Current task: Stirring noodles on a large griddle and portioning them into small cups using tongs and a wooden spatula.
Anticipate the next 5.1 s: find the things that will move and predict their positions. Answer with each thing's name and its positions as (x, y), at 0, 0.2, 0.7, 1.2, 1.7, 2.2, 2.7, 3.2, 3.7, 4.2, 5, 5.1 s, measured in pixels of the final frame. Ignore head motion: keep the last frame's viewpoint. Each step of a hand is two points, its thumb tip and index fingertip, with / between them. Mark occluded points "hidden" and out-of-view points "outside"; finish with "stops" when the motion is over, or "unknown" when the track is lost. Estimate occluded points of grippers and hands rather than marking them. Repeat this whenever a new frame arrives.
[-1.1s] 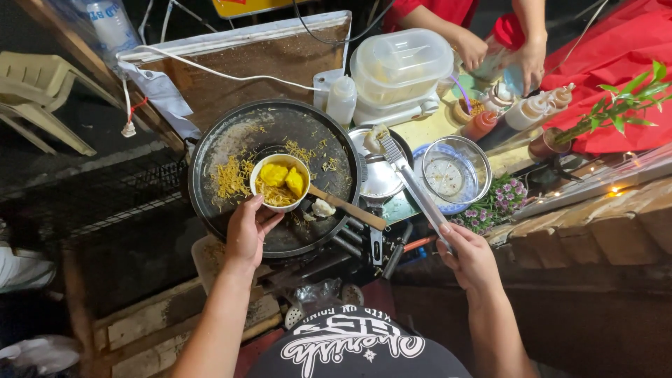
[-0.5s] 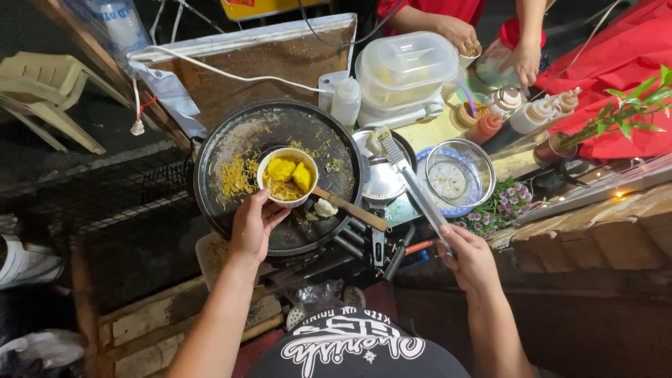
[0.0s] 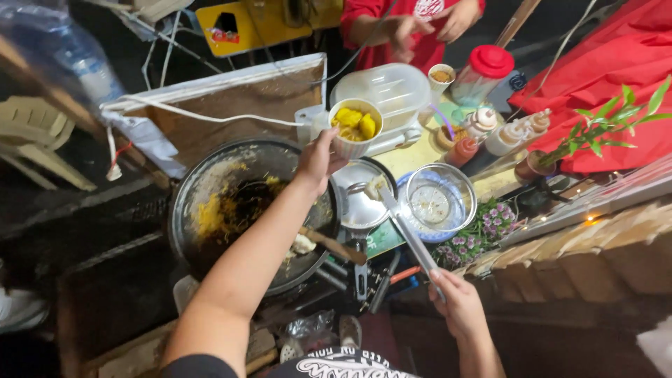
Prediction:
paper cup of noodles with yellow dumplings: (355, 126) (388, 99) (408, 78) (444, 20) stops
metal tongs: (408, 234) (417, 235) (432, 218) (443, 185) (446, 164) (448, 163) (457, 163) (485, 110) (472, 109) (457, 122) (337, 265) (335, 263)
white dumpling: (375, 188) (385, 188) (407, 170) (432, 137) (435, 116) (439, 117) (447, 117) (479, 59) (453, 78) hidden hidden hidden
left hand: (335, 130)/(343, 135) (363, 105)/(364, 112) (381, 87)/(379, 102) (402, 83)/(387, 98) (329, 177)/(324, 164) (257, 267)/(258, 245) (260, 274)/(262, 252) (253, 279)/(254, 256) (247, 284)/(247, 263) (238, 283)/(237, 261) (203, 302)/(201, 279) (202, 303)/(200, 280)
right hand: (433, 272)/(427, 272) (439, 273)/(432, 274) (447, 253)/(440, 258) (452, 218)/(445, 218) (453, 192)/(448, 195) (453, 190)/(445, 193) (460, 189)/(452, 193) (482, 145)/(476, 147) (479, 132)/(476, 146) (471, 160)/(470, 177) (366, 292)/(376, 282) (360, 291)/(371, 280)

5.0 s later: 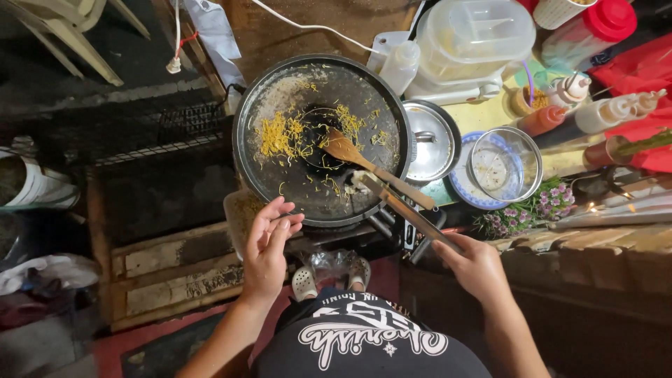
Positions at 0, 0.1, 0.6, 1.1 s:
metal tongs: (405, 212) (403, 210) (515, 135) (581, 58)
white dumpling: (361, 181) (357, 177) (499, 64) (566, 7)
left hand: (284, 222)/(280, 198) (282, 222)/(279, 199) (278, 210)/(275, 190) (303, 202)/(297, 182)
right hand: (435, 244)/(442, 236) (428, 242)/(436, 233) (528, 172)/(525, 182) (586, 94)/(585, 106)

